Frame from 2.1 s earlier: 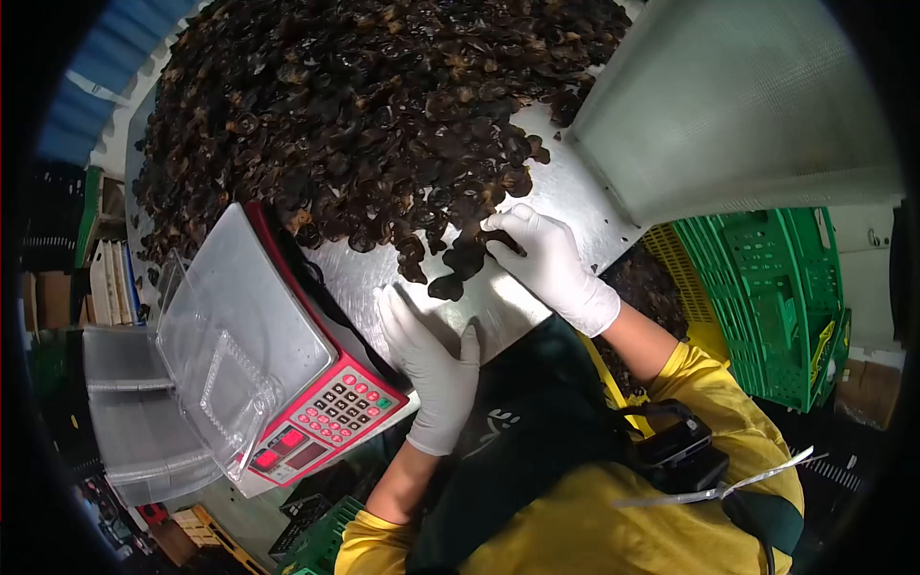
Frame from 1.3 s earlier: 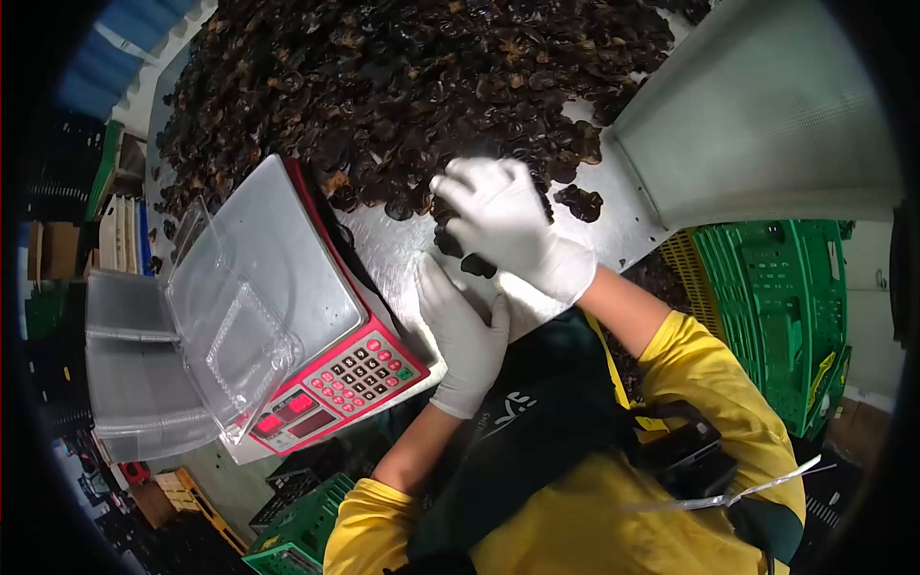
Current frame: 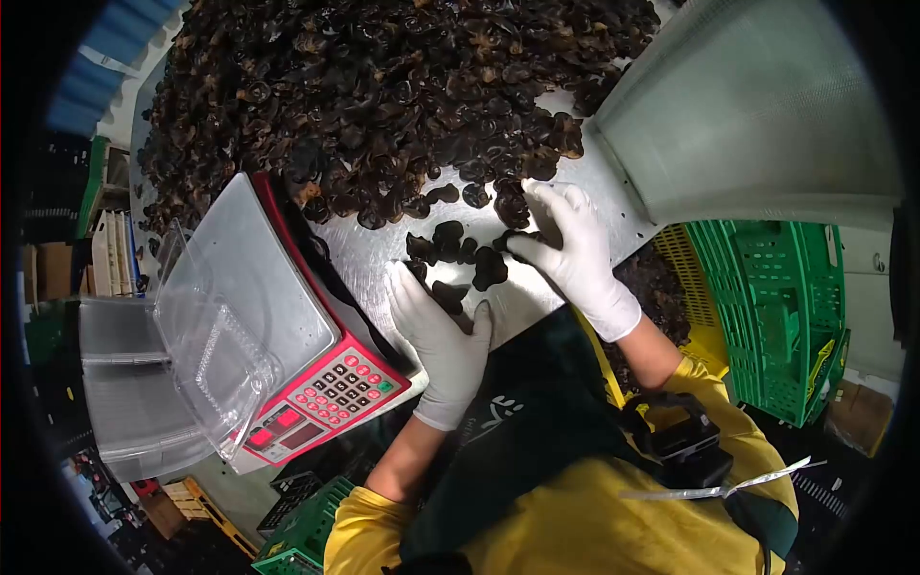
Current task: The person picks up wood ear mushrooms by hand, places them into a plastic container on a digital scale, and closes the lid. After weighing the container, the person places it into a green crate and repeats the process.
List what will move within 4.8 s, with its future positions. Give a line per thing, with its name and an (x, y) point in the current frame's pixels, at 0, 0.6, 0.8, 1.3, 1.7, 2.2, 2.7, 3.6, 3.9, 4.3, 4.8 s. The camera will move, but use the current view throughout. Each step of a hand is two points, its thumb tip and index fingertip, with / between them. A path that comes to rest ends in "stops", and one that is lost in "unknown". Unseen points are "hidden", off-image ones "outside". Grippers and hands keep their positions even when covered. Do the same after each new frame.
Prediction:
handful of dark wood ear mushrooms: (460, 262) (460, 262) (492, 253) (515, 244) (515, 244) (515, 244) (507, 244) (481, 245) stops
left hand: (480, 307)/(402, 269) (496, 303)/(424, 251) (480, 275)/(431, 222) (469, 223)/(467, 208) (473, 183)/(462, 179) (479, 181)/(474, 172) (497, 295)/(475, 238) (477, 287)/(409, 250) stops
right hand: (517, 241)/(528, 187) (514, 185)/(515, 159) (533, 230)/(536, 211) (517, 165)/(511, 151) (551, 185)/(550, 172) (567, 184)/(559, 173) (542, 188)/(530, 158) (470, 192)/(470, 169) (454, 149)/(456, 140) (523, 155)/(508, 149) (545, 196)/(537, 174)

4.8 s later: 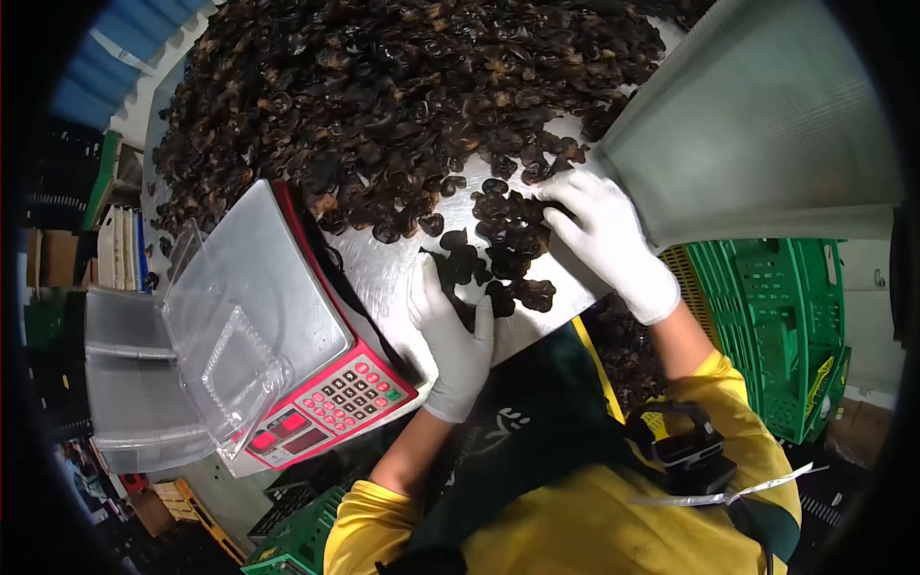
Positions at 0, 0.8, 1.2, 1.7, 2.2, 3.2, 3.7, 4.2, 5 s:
handful of dark wood ear mushrooms: (497, 259) (481, 270) (477, 262) (477, 262) (467, 275) (499, 260) (498, 251) (516, 239) (216, 385)
right hand: (553, 217)/(547, 196) (460, 238)/(457, 228) (406, 180)/(415, 175) (448, 221)/(454, 216) (479, 243)/(460, 252) (560, 254)/(555, 203) (517, 290)/(515, 196) (519, 261)/(507, 216) (240, 383)/(202, 348)

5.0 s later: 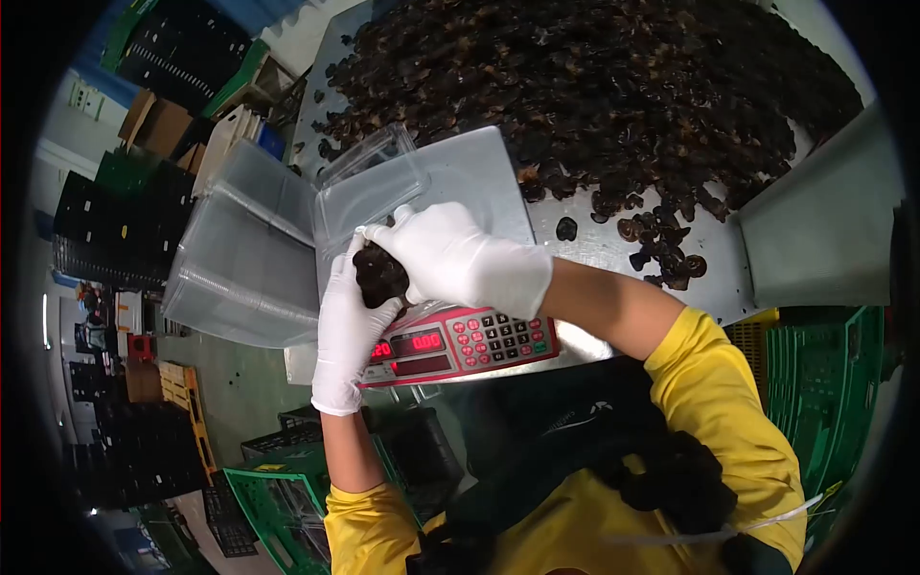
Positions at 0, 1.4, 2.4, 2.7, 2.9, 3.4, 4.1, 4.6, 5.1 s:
handful of dark wood ear mushrooms: (661, 244) (662, 272) (663, 263) (656, 266) (658, 254) (660, 235) (400, 256) (393, 262) (403, 259)
left hand: (394, 299)/(365, 234) (644, 245)/(650, 228) (620, 265)/(626, 253) (645, 306)/(638, 216) (652, 277)/(656, 234) (644, 255)/(638, 216) (387, 292)/(344, 237) (364, 287)/(333, 246) (315, 317)/(282, 286)
right hand: (414, 279)/(385, 234) (676, 249)/(675, 235) (696, 245)/(697, 232) (672, 308)/(683, 234) (662, 272)/(668, 223) (657, 260)/(655, 207) (429, 288)/(393, 204) (429, 281)/(411, 269) (537, 238)/(527, 223)

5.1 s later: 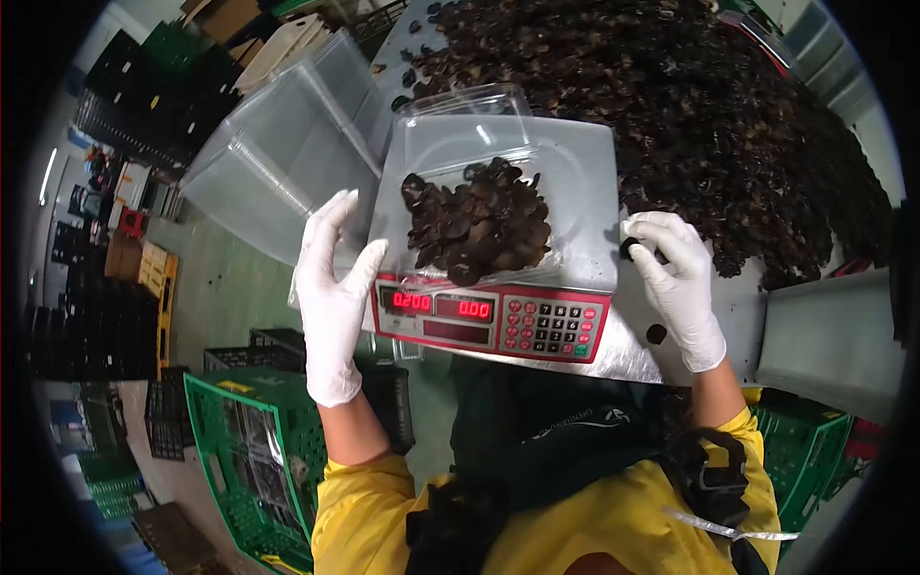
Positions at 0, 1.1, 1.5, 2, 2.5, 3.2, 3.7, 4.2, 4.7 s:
left hand: (381, 248)/(354, 201) (451, 217)/(417, 139) (393, 111)/(404, 119) (337, 198)/(395, 172) (417, 237)/(405, 195) (469, 276)/(395, 222) (466, 270)/(384, 223) (452, 255)/(405, 223) (413, 260)/(411, 231)
right hand: (636, 251)/(632, 234) (557, 256)/(566, 191) (582, 269)/(602, 198) (528, 260)/(604, 162) (519, 243)/(603, 168) (566, 226)/(558, 231) stops

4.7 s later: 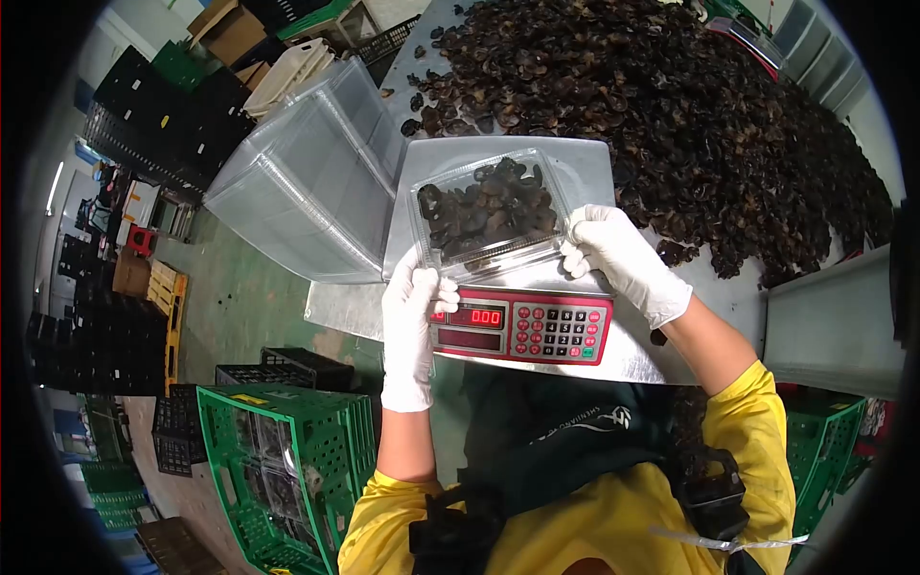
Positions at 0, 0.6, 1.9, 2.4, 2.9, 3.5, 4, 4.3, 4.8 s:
clear plastic clamshell container: (489, 214) (506, 219) (267, 471) (291, 541) (289, 531) hidden hidden hidden hidden
clear plastic clamshell container: hidden hidden hidden hidden hidden hidden (306, 190) (300, 187) (201, 69)
left hand: (429, 270)/(426, 243) (450, 287)/(433, 251) (290, 517)/(278, 509) (308, 564)/(309, 563) (318, 554)/(316, 556) (179, 316)/(157, 294) (250, 189)/(257, 172) (243, 194)/(250, 174) (152, 97)/(157, 91)
right hand: (570, 234)/(565, 236) (592, 256)/(590, 243) (334, 465)/(311, 435) (480, 396)/(472, 401) (503, 386)/(501, 385) (643, 340)/(636, 336) (706, 329)/(704, 322) (664, 344)/(665, 323) (652, 259)/(660, 227)

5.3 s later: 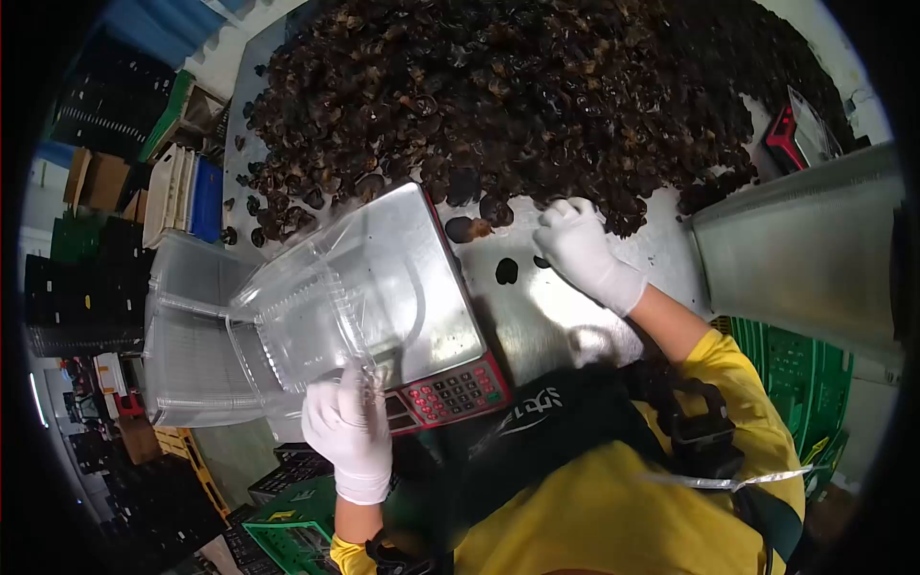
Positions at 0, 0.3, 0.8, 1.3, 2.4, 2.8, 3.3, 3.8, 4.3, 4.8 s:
clear plastic clamshell container: (313, 319) (340, 311) (347, 323) stops
single brown wood ear mushroom: hidden hidden hidden (519, 237) (519, 237) (534, 252) (557, 275) (560, 301) hidden hidden
left hand: (370, 374)/(355, 360) (419, 379)/(393, 344) (489, 384)/(459, 351) (584, 370)/(588, 330) (562, 291)/(553, 250) (523, 240)/(521, 231) (562, 283)/(562, 261) (571, 314)/(567, 288) (581, 298)/(564, 260) (590, 286)/(589, 263)
right hand: (546, 242)/(546, 244) (464, 217)/(434, 172) (549, 251)/(542, 236) (552, 153)/(541, 119) (688, 357)/(688, 341) (647, 285)/(648, 266) (642, 252)/(640, 238) (583, 265)/(587, 236) (689, 359)/(692, 347) (623, 307)/(625, 282)

